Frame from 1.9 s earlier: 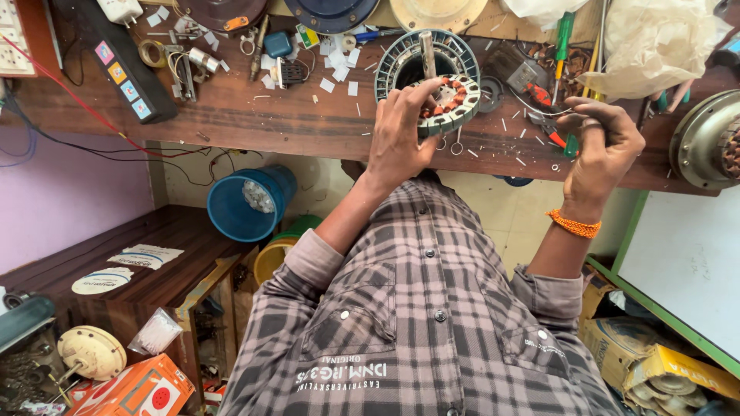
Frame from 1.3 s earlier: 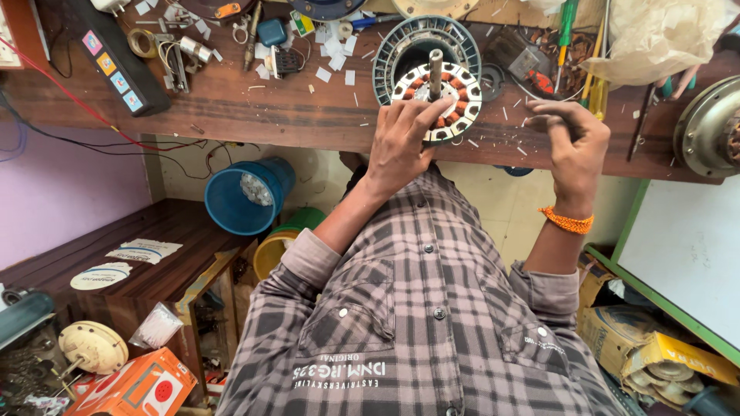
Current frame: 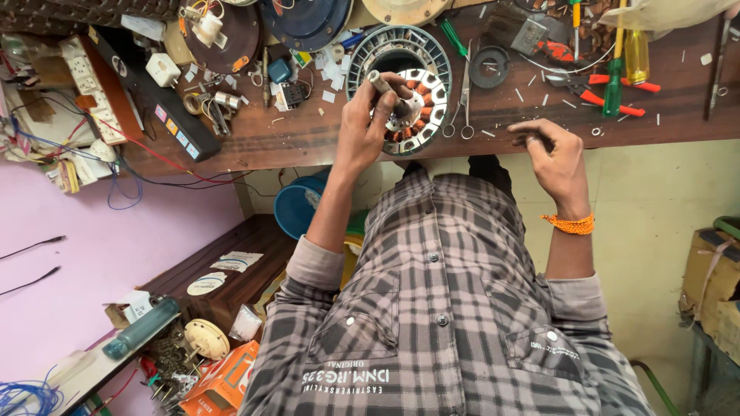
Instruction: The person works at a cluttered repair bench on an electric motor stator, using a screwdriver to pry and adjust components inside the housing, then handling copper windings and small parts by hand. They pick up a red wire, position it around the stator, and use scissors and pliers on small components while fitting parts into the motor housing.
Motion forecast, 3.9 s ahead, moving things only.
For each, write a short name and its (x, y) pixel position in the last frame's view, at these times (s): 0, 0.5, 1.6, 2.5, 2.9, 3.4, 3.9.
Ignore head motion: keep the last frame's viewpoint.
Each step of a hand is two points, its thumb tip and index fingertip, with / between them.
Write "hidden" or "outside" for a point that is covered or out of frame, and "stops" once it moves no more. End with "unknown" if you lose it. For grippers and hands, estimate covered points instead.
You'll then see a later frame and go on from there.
copper-wound motor stator with shaft: (407, 111) (393, 76) (407, 55) (399, 77) (417, 98) (416, 102) (397, 70)
left hand: (390, 92)/(399, 83) (355, 29)/(356, 6) (404, 57)/(402, 31) (384, 109)/(357, 83) (401, 145)/(411, 127) (405, 154)/(395, 144) (356, 161)/(360, 158)
right hand: (533, 136)/(514, 129) (522, 128)/(505, 122) (524, 135)/(506, 129) (526, 137)/(507, 129) (526, 111)/(506, 104) (407, 73)/(407, 55) (425, 44)/(403, 33)

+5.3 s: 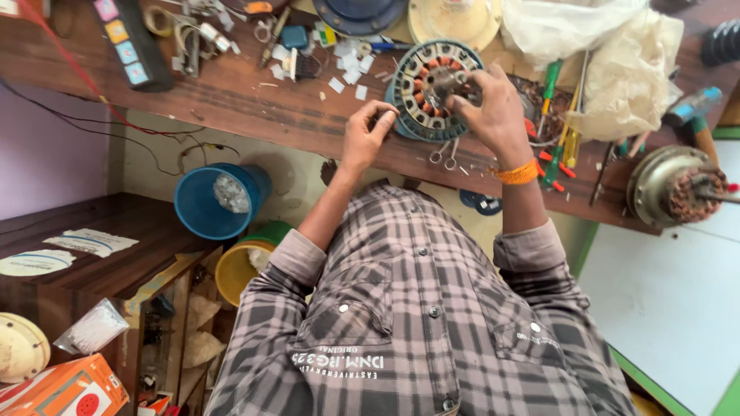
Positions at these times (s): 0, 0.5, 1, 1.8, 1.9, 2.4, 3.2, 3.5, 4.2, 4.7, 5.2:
left hand: (393, 111)/(398, 110) (397, 81)/(390, 65) unknown
right hand: (452, 100)/(463, 81) (480, 71)/(482, 66) (514, 133)/(511, 130) (530, 131)/(526, 129) (524, 131)/(519, 129) (449, 102)/(454, 90) (468, 84)/(470, 85) (465, 87)/(469, 85) (480, 66)/(483, 67) (485, 123)/(479, 131) (459, 131)/(465, 132)

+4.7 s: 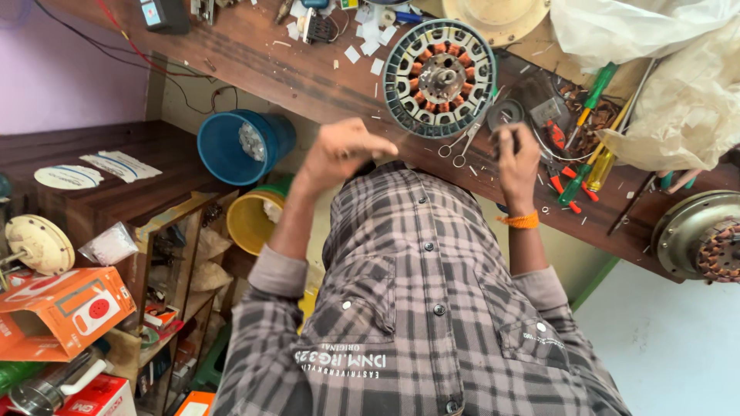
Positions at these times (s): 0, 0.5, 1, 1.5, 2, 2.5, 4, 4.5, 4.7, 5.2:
steel scissors: (467, 138) (467, 138) (467, 138) (467, 138) (467, 138) (467, 140) (537, 174) (426, 169) (406, 168) (400, 166)
small white insulation paper piece: (353, 54) (353, 54) (353, 54) (353, 54) (355, 140) (362, 109) (396, 135) (401, 121) (402, 126) (397, 126)
left hand: (374, 151)/(394, 144) (313, 126)/(318, 145) (402, 53)/(405, 29) (348, 63)/(340, 36) (347, 146)/(357, 130) (366, 110)/(361, 100) (381, 130)/(399, 116) (385, 115)/(397, 109) (386, 118)/(391, 117) (383, 117)/(387, 119)
right hand: (503, 124)/(495, 132) (475, 127)/(482, 128) (464, 182)/(466, 183) (462, 203)/(462, 202) (464, 187)/(464, 187) (450, 157)/(460, 155) (484, 200)/(495, 176) (398, 228)/(399, 188) (391, 235)/(387, 194) (389, 228)/(386, 203)

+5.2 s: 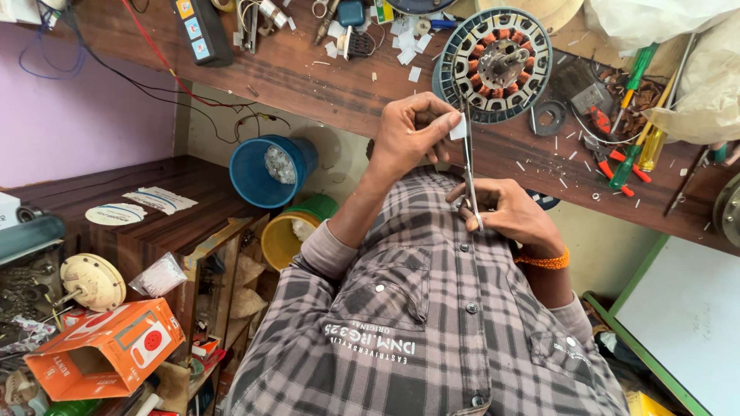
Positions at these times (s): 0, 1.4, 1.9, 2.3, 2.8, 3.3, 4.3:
steel scissors: (469, 164) (515, 150) (466, 165) (463, 167) (551, 133) (525, 142) (525, 142)
small white insulation paper piece: (458, 127) (489, 167) (459, 115) (452, 116) (446, 116) (470, 156) (464, 167)
left hand: (454, 117)/(455, 119) (480, 177)/(493, 161) (456, 108)/(459, 107) (449, 104)/(452, 107) (439, 118)/(444, 102) (469, 153)/(471, 149) (461, 165)/(458, 164)
right hand: (461, 227)/(452, 204) (487, 177)/(503, 158) (461, 224)/(445, 196) (456, 220)/(451, 206) (529, 163)/(550, 154) (478, 163)/(483, 148) (472, 164)/(473, 160)

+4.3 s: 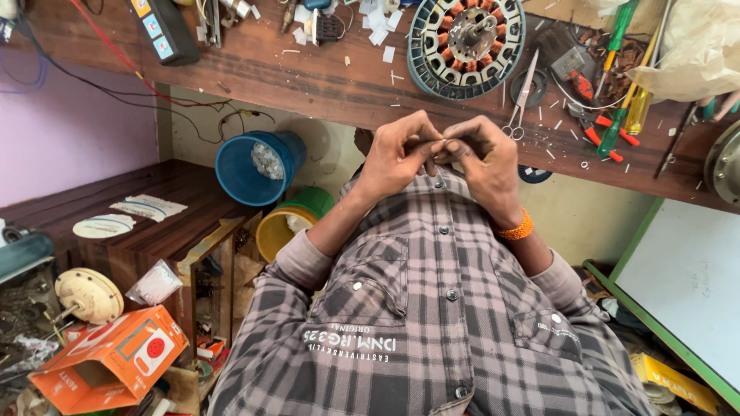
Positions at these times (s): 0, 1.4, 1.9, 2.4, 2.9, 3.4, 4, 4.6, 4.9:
steel scissors: (521, 99) (521, 99) (521, 99) (521, 99) (521, 99) (543, 81) (571, 169) (475, 132) (464, 142)
left hand: (440, 142)/(437, 142) (450, 84)/(467, 53) (366, 62)/(385, 71) (334, 63)/(378, 81) (415, 41)/(427, 33) (415, 23)/(423, 14) (438, 108)/(453, 106) (434, 133)/(445, 137) (435, 136)/(447, 138)
right hand: (452, 141)/(452, 136) (477, 71)/(484, 70) (486, 74)/(487, 73) (489, 72)/(489, 62) (525, 108)/(533, 108) (547, 82)/(565, 70) (595, 143)/(579, 148) (465, 132)/(460, 122) (463, 134)/(459, 124)

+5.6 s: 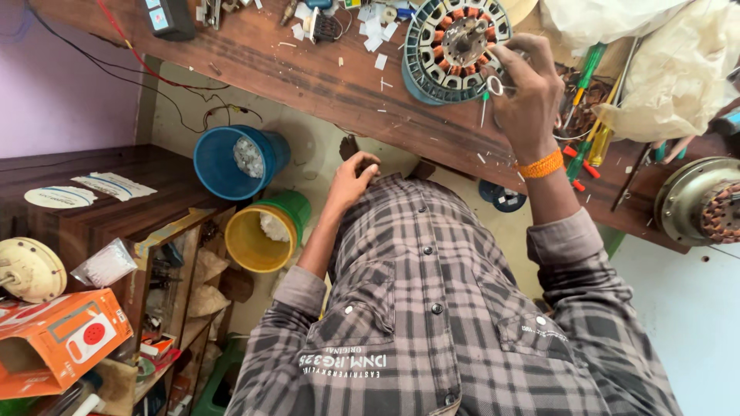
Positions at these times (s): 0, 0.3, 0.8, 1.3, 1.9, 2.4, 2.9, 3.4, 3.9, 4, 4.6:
steel scissors: (491, 79) (497, 77) (508, 142) (533, 125) (477, 112) (525, 98) (523, 105) (483, 106) (477, 109) (478, 102) (534, 65)
left hand: (381, 160)/(384, 157) (419, 155)/(423, 151) (459, 92)/(459, 78) (440, 98)/(437, 93) (441, 126)/(441, 128) (439, 103)/(456, 104) (441, 109)/(449, 118) (450, 114)/(453, 121) (451, 114)/(453, 120) (451, 114)/(453, 122) (444, 121)/(454, 126)
right hand: (483, 76)/(489, 59) (491, 73)/(497, 70) (522, 87)/(518, 75) (518, 118)/(512, 114) (468, 120)/(467, 108) (506, 110)/(507, 100) (503, 114)/(502, 104) (472, 114)/(471, 103) (477, 109)/(473, 99) (479, 107)/(474, 98) (530, 62)/(535, 58)

